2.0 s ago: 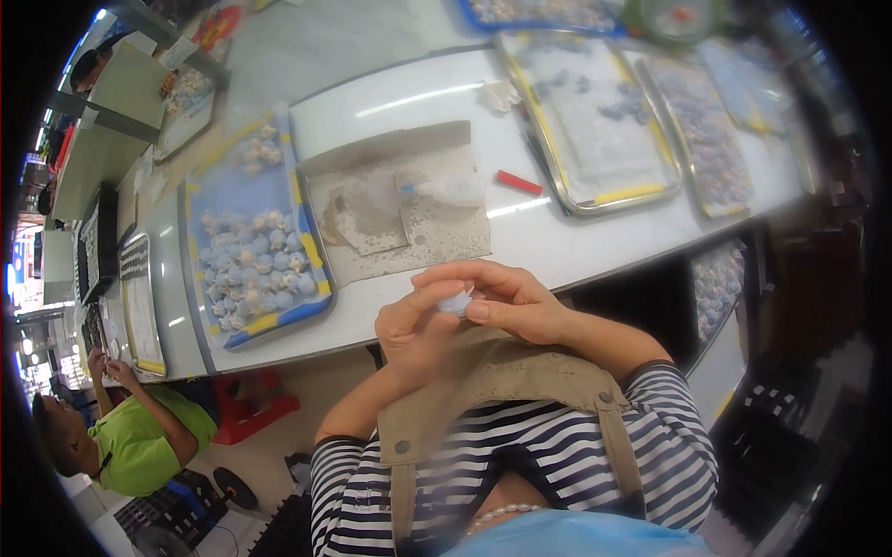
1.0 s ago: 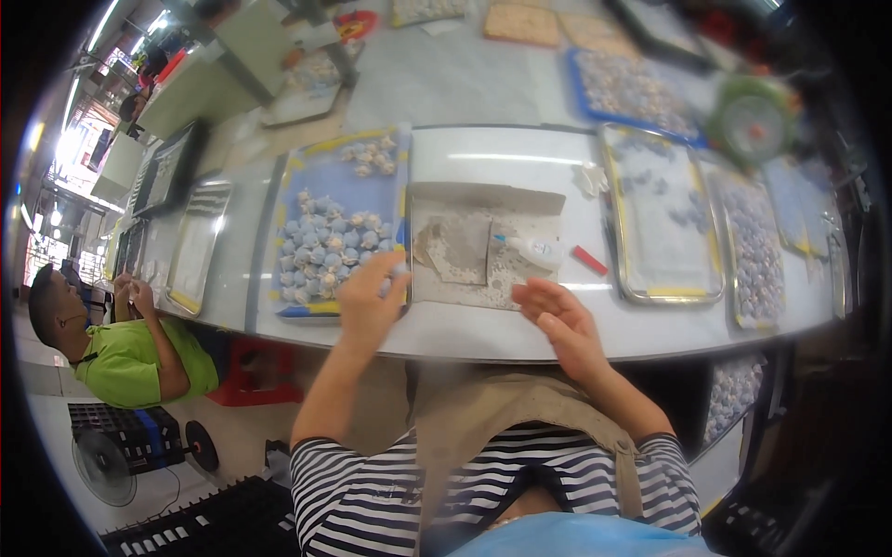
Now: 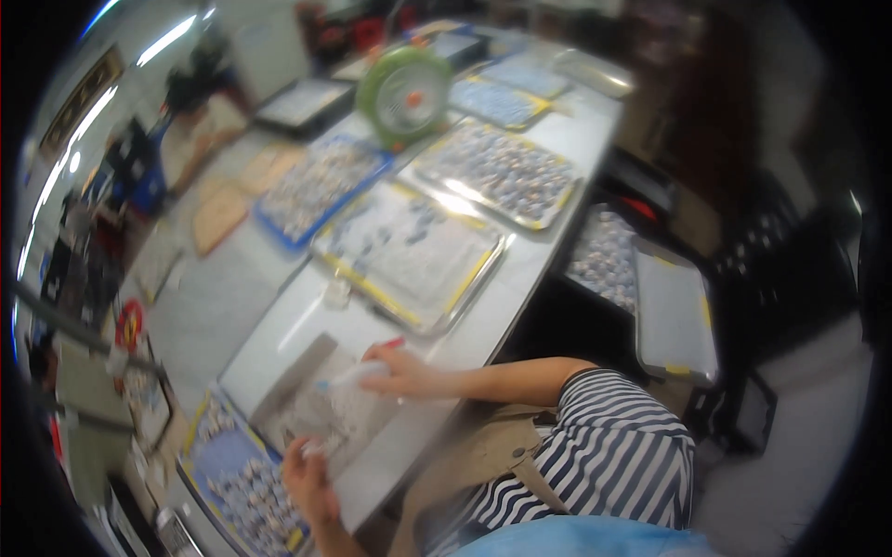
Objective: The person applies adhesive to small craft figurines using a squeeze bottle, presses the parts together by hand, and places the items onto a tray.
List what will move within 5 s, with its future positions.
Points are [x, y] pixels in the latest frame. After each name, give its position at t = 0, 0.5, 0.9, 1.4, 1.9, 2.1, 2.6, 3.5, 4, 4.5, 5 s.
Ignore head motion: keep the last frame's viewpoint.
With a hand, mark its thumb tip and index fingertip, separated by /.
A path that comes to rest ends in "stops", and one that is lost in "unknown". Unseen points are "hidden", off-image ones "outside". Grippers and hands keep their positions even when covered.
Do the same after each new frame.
white squeeze glue bottle with blue nozzle: [362, 375] [425, 367] [425, 385] [426, 383] [431, 376] [428, 374] [367, 379] stops
small blue and cream figurine: [312, 450] [380, 418] [381, 425] [380, 425] [385, 419] [378, 422] [362, 426] [375, 411] [375, 418] [388, 408] [382, 409]
small light blue figurine part: hidden hidden hidden hidden hidden hidden hidden [387, 367] [381, 412] [389, 406] [382, 408]
left hand: [316, 453]/[303, 437] [386, 422]/[377, 407] [391, 429]/[374, 416] [392, 428]/[374, 415] [395, 422]/[378, 412] [389, 425]/[372, 415] [372, 431]/[352, 422] [387, 415]/[370, 402] [374, 426]/[360, 412] [393, 414]/[377, 398] [393, 414]/[375, 399]
right hand: [367, 383]/[367, 364] [417, 369]/[411, 356] [409, 399]/[406, 379] [405, 399]/[408, 379] [409, 392]/[412, 371] [404, 391]/[406, 371] [365, 351]/[365, 344] [401, 370]/[394, 364] [393, 421]/[389, 416] [405, 406]/[396, 396] [398, 405]/[386, 402]

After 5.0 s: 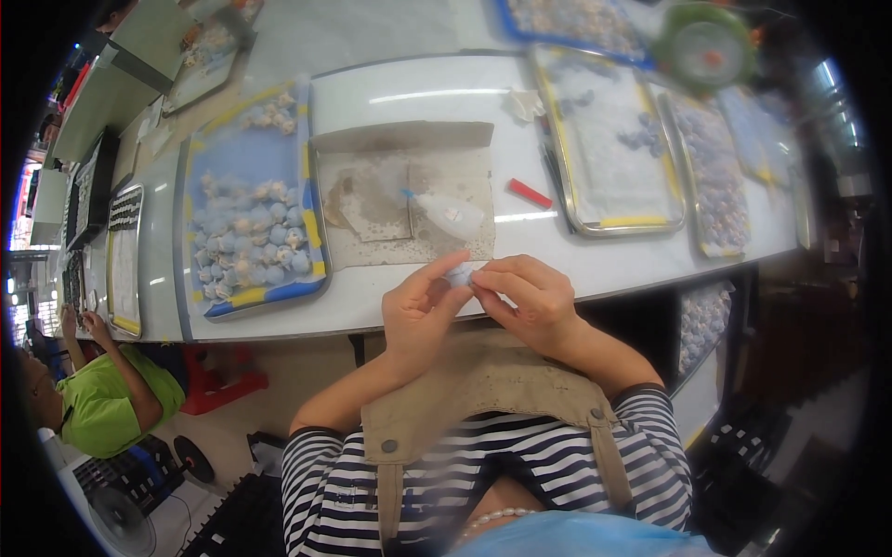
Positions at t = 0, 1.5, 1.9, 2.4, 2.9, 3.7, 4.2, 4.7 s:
white squeeze glue bottle with blue nozzle: [450, 213] [450, 213] [450, 213] [450, 213] [442, 221] [551, 258] [541, 290] [529, 291]
small blue and cream figurine: [460, 277] [473, 301] [431, 292] hidden hidden hidden hidden hidden
small blue and cream figurine: hidden hidden hidden hidden [270, 110] [447, 269] [435, 286] [429, 287]
small light blue figurine part: [461, 276] [473, 302] [431, 292] hidden hidden hidden hidden hidden
left hand: [465, 292]/[460, 255] [474, 318]/[480, 283] [433, 304]/[431, 271] [240, 128]/[245, 117] [253, 110]/[259, 93] [450, 281]/[454, 255] [436, 294]/[434, 261] [436, 301]/[432, 266]
right hand: [484, 289]/[479, 277] [487, 304]/[453, 272] [458, 304]/[430, 266] [473, 237]/[473, 216] [448, 243]/[462, 213] [546, 265]/[554, 245] [513, 298]/[537, 273] [494, 301]/[519, 277]

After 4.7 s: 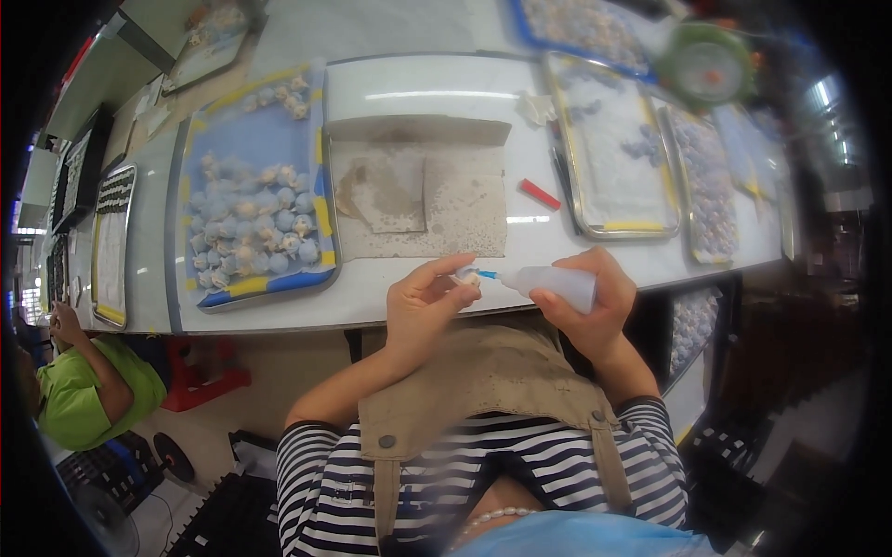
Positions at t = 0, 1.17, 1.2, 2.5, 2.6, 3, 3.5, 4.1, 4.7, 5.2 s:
white squeeze glue bottle with blue nozzle: [555, 285] [463, 203] stops
small blue and cream figurine: [466, 277] [455, 266] [449, 264] [463, 281] [466, 279] [480, 273] [497, 265] [495, 266] [518, 290] [513, 286]
small light blue figurine part: hidden hidden hidden hidden hidden hidden [500, 264] [495, 265] [518, 290] [513, 286]
left hand: [473, 290]/[469, 257] [451, 272]/[451, 247] [448, 271]/[448, 245] [478, 293]/[473, 252] [473, 295]/[471, 255] [471, 293]/[477, 267] [501, 283]/[501, 247] [494, 280]/[496, 247] [518, 306]/[523, 268] unknown
right hand: [537, 291]/[563, 267] [497, 193]/[500, 187] [498, 191]/[500, 186] [507, 300]/[462, 261] [494, 302]/[435, 263] [481, 297]/[421, 271] [513, 279]/[518, 259] [514, 280]/[516, 267] [522, 309]/[503, 254] [527, 294]/[502, 251]

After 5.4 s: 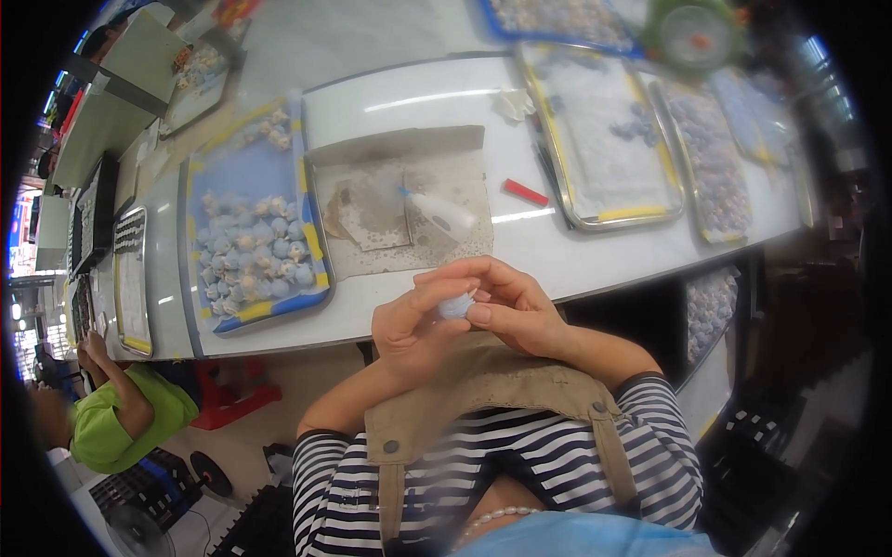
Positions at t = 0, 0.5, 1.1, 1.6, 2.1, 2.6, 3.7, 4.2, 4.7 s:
white squeeze glue bottle with blue nozzle: [443, 213] [443, 213] [443, 213] [443, 213] [428, 222] [532, 263] [539, 289] [529, 272] [450, 203]
small blue and cream figurine: [456, 305] [471, 306] [316, 262] hidden hidden hidden hidden hidden hidden
small blue and cream figurine: hidden hidden hidden hidden [270, 222] [430, 296] [437, 292] [422, 288] [401, 291]
small light blue figurine part: [456, 306] [471, 307] [316, 262] hidden hidden hidden hidden hidden hidden
left hand: [467, 322]/[463, 284] [485, 318]/[486, 287] [324, 271]/[314, 245] [228, 139]/[227, 133] [275, 228]/[271, 197] [435, 309]/[434, 279] [444, 306]/[433, 275] [428, 302]/[421, 275] [395, 300]/[403, 274]
right hand: [470, 309]/[441, 273] [487, 304]/[454, 276] [395, 303]/[381, 257] [458, 249]/[454, 230] [436, 259]/[455, 221] [519, 277]/[525, 254] [515, 297]/[539, 279] [504, 279]/[521, 260] [466, 185]/[469, 180]

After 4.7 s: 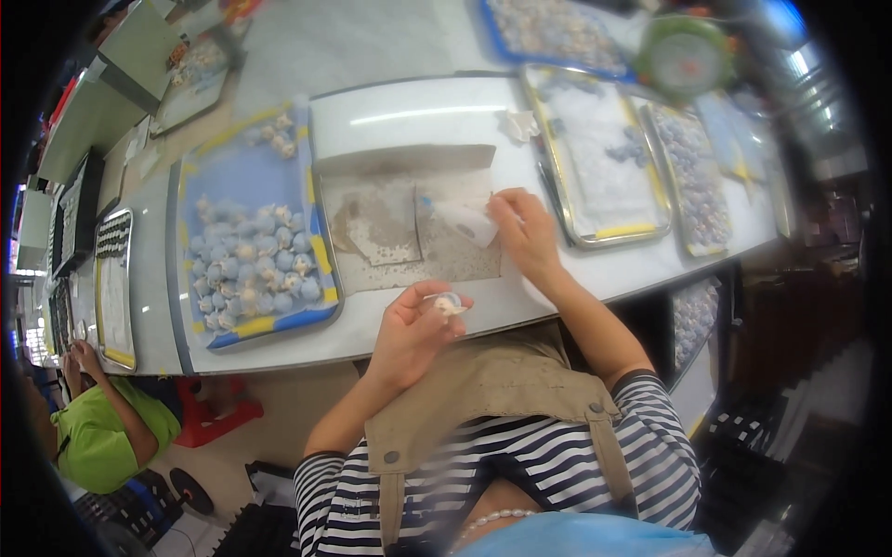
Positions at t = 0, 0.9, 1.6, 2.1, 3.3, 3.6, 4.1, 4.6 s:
small blue and cream figurine: [445, 305] [498, 287] [480, 301] [507, 296] [509, 320] [539, 314] [341, 231] hidden
small light blue figurine part: hidden [524, 274] [483, 300] [507, 295] [509, 322] [539, 315] [341, 231] hidden
left hand: [440, 313]/[445, 288] [505, 304]/[494, 265] [485, 314]/[481, 280] [505, 308]/[502, 279] [504, 334]/[503, 307] [540, 329]/[538, 300] [356, 245]/[341, 221] [288, 155]/[290, 139]
right hand: [497, 203]/[499, 198] [539, 277]/[540, 268] [502, 312]/[502, 303] [533, 305]/[531, 298] [525, 325]/[492, 296] [558, 318]/[532, 294] [535, 303]/[512, 270] [505, 212]/[505, 191]

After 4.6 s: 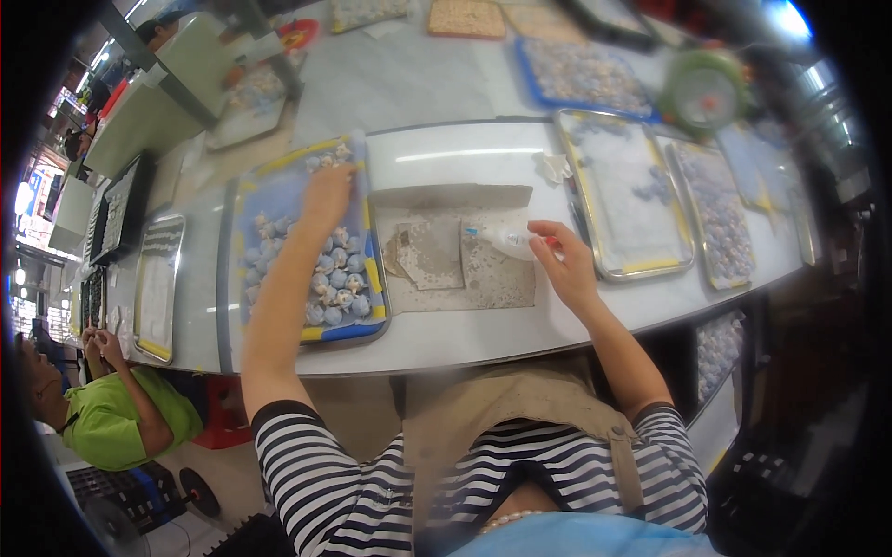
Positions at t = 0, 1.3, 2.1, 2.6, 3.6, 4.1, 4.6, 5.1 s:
white squeeze glue bottle with blue nozzle: [513, 242] [585, 329] [585, 327] [568, 276] [508, 262] stops
small blue and cream figurine: hidden [521, 319] [522, 321] [515, 316] [552, 327] [531, 314] [517, 312] [538, 317]
small light blue figurine part: hidden hidden hidden hidden [669, 212] [625, 247] [526, 311] [540, 318]
left hand: [349, 185]/[351, 171] [529, 331]/[523, 306] [528, 331]/[522, 308] [514, 320]/[516, 302] [546, 331]/[552, 313] [530, 325]/[526, 300] [518, 323]/[516, 295] [541, 328]/[539, 301]
right hand: [536, 242]/[536, 224] [584, 327]/[601, 310] [587, 326]/[603, 311] [574, 275]/[585, 261] [668, 216]/[670, 203] [622, 256]/[631, 239] [531, 332]/[534, 313] [556, 329]/[556, 319]

